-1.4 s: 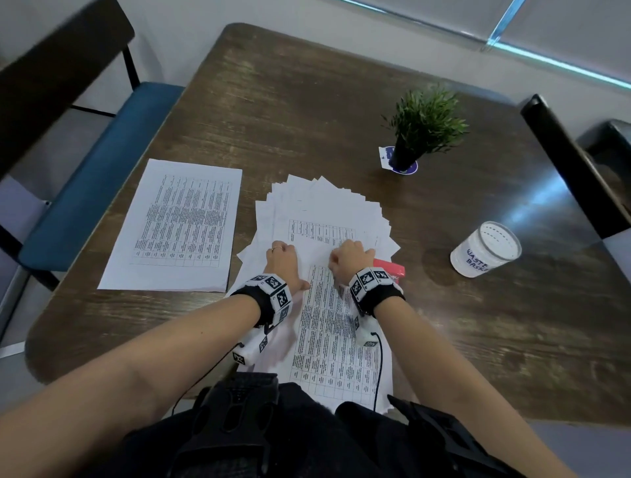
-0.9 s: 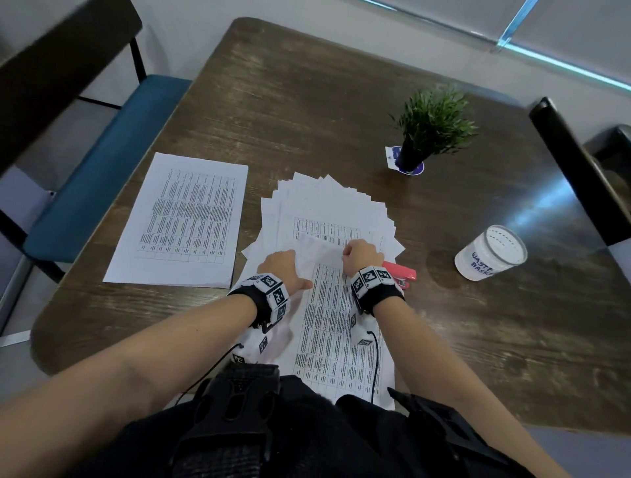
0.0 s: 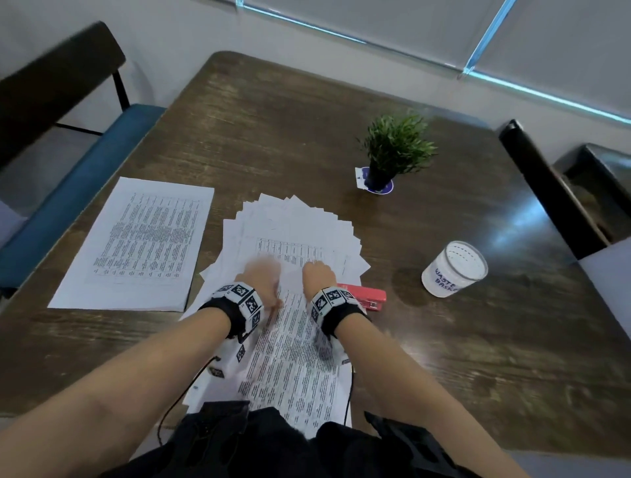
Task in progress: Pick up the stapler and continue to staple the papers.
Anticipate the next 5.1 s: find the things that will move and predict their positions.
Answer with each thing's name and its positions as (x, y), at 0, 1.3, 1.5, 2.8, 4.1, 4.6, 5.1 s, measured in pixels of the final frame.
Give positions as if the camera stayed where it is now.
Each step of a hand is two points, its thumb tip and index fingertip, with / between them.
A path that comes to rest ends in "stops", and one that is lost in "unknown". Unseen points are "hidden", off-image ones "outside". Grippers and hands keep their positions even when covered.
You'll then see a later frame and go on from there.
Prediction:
set of printed sheets: (294, 350) (308, 297) (302, 291) (339, 245) (352, 215) (348, 203) (346, 202)
left hand: (282, 300)/(278, 261) (326, 215)/(317, 205) (327, 213)/(324, 209) (357, 166)/(352, 183) (357, 147)/(316, 95) (343, 173)/(329, 152) (345, 152)/(326, 139)
right hand: (314, 276)/(311, 271) (338, 224)/(335, 225) (341, 223)/(335, 226) (378, 170)/(374, 181) (380, 209)/(381, 193) (376, 190)/(382, 175) (387, 165)/(390, 167)

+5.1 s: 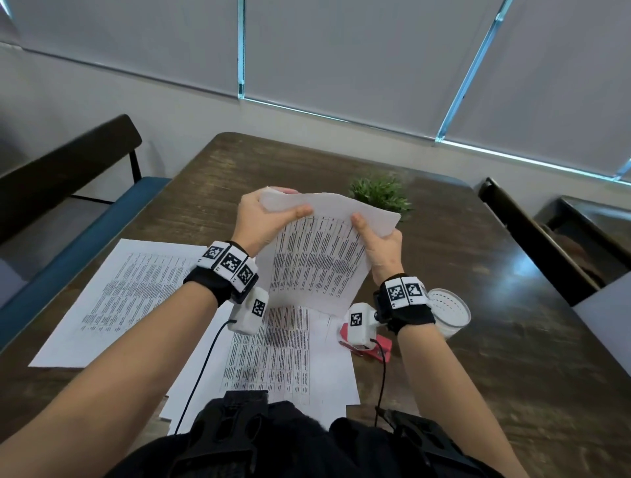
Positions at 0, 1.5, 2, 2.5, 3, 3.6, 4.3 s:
red stapler: (367, 344) (367, 344) (367, 344) (373, 281) (345, 238) (366, 223) (353, 220)
set of printed sheets: (317, 252) (301, 257) (281, 322) (286, 334) (291, 334) (305, 321) (301, 328)
left hand: (311, 208)/(296, 198) (277, 258)/(270, 263) (262, 311)/(237, 303) (266, 319)/(258, 310) (281, 321)/(278, 309) (313, 251)/(313, 259) (328, 260)/(328, 264)
right hand: (352, 219)/(356, 220) (313, 266)/(324, 267) (350, 306)/(348, 312) (371, 294)/(385, 294) (327, 261)/(337, 256) (352, 215)/(351, 224) (346, 206)/(341, 225)

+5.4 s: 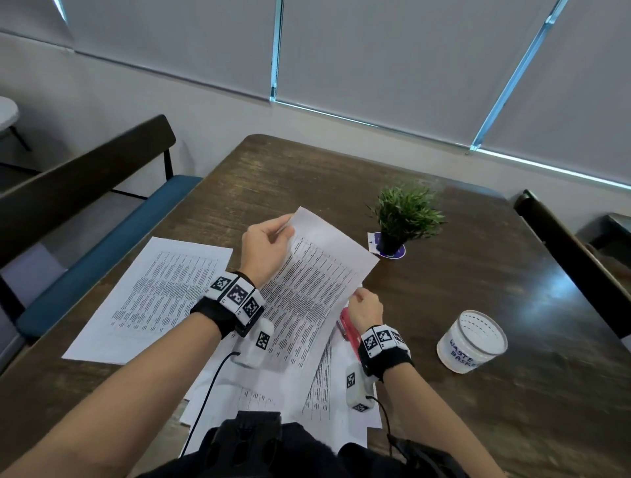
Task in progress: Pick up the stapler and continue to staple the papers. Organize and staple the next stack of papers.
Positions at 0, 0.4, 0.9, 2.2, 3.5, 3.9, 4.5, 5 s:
red stapler: (349, 330) (349, 330) (349, 330) (349, 330) (352, 340) (337, 350) (339, 347) (350, 344)
set of printed sheets: (301, 296) (281, 263) (236, 286) (161, 294) stops
set of printed sheets: hidden (280, 373) (280, 373) (280, 373) (316, 389) (315, 391) (316, 390) (331, 373)
left hand: (290, 229)/(288, 215) (236, 195)/(235, 188) (194, 302)/(188, 299) (231, 337)/(239, 330) (286, 359)/(270, 356) (298, 341)/(265, 309) (292, 333)/(274, 307) (296, 319)/(280, 320)
right hand: (353, 299)/(342, 300) (315, 304)/(314, 300) (279, 294)/(281, 295) (318, 322)/(324, 313) (356, 340)/(355, 324) (345, 357)/(340, 337) (347, 352)/(341, 337) (361, 347)/(353, 335)

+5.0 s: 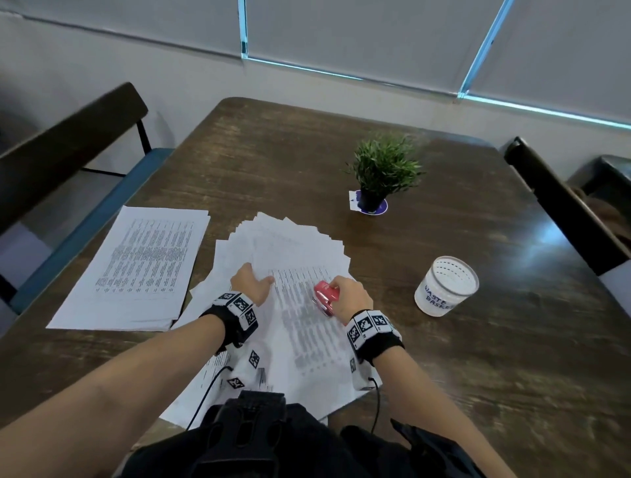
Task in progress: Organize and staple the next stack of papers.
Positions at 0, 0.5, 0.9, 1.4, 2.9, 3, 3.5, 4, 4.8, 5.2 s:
red stapler: (325, 296) (313, 293) (295, 288) (288, 282) (281, 276) (279, 272) (275, 269) (296, 279) (273, 275) (269, 274)
set of printed sheets: (311, 325) (323, 331) (324, 331) (331, 334) stops
left hand: (272, 277)/(257, 279) (264, 306)/(250, 313) (274, 298)/(266, 271) (274, 300)/(269, 274) (275, 300)/(265, 279) (275, 301)/(265, 280) (275, 301)/(266, 279) (268, 298)/(254, 284) (264, 290)/(250, 287) (265, 290)/(249, 287)
right hand: (338, 299)/(330, 288) (320, 295)/(322, 288) (291, 292)/(300, 284) (288, 285)/(292, 280) (277, 279)/(289, 274) (277, 275)/(288, 271) (272, 269)/(285, 268) (292, 280)/(304, 277) (271, 280)/(283, 271) (267, 275)/(277, 271)

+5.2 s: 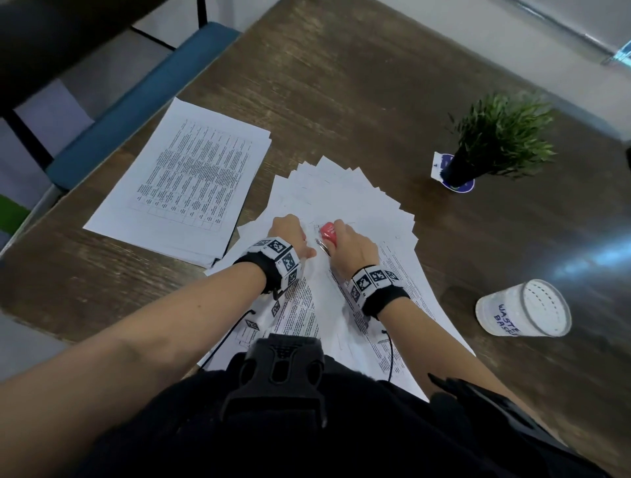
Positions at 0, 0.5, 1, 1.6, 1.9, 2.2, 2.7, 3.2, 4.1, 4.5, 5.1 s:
red stapler: (327, 235) (324, 223) (337, 220) (361, 235) (359, 252) (360, 259) (368, 273) (400, 294) (400, 294) (400, 294) (403, 276)
left hand: (319, 251)/(301, 241) (317, 252)/(301, 243) (317, 252)/(302, 241) (364, 255)/(351, 228) (358, 276)/(355, 270) (347, 273)/(352, 272) (338, 263)/(342, 262) (397, 288)/(396, 286) (555, 298)/(562, 298) (445, 323)/(443, 308) (391, 286)/(397, 280)
right hand: (326, 236)/(336, 233) (319, 222)/(332, 222) (331, 214)/(343, 220) (386, 214)/(374, 235) (385, 234)/(372, 258) (385, 241)/(375, 267) (375, 267)/(370, 276) (454, 337)/(463, 334) (450, 354)/(479, 342) (430, 342)/(456, 327) (416, 346)/(446, 324)

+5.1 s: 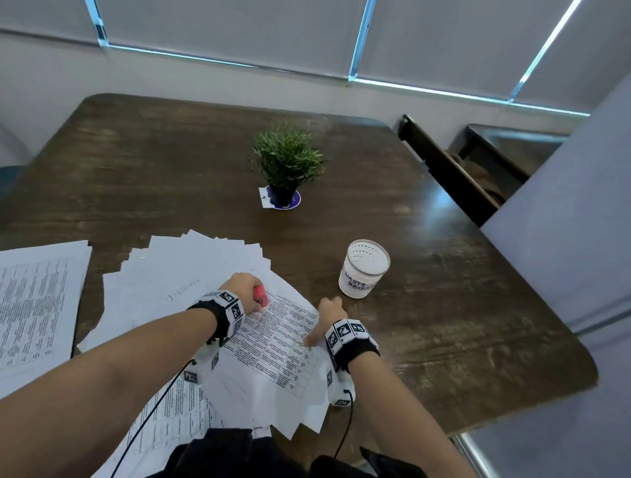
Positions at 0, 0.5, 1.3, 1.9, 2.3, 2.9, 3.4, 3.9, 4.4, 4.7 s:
red stapler: (259, 295) (204, 299) (66, 361) stops
set of printed sheets: (273, 345) (272, 316) (281, 230) (262, 251) (250, 247) (246, 216) (243, 235) (243, 238) (243, 229) (283, 231)
left hand: (258, 309)/(256, 301) (210, 304)/(211, 304) (214, 248)/(211, 252) (222, 231)/(223, 227) (205, 218)/(204, 216) (194, 212)/(176, 190) (193, 168)/(184, 156) (199, 198)/(189, 190) (196, 208)/(191, 208) (192, 312)/(188, 290)
right hand: (304, 344)/(322, 312) (327, 300)/(319, 305) (343, 252)/(335, 243) (294, 262)/(303, 251) (268, 268)/(278, 257) (257, 221)/(268, 210) (259, 197)/(272, 186) (250, 225)/(261, 209) (243, 239)/(254, 223) (285, 250)/(304, 254)

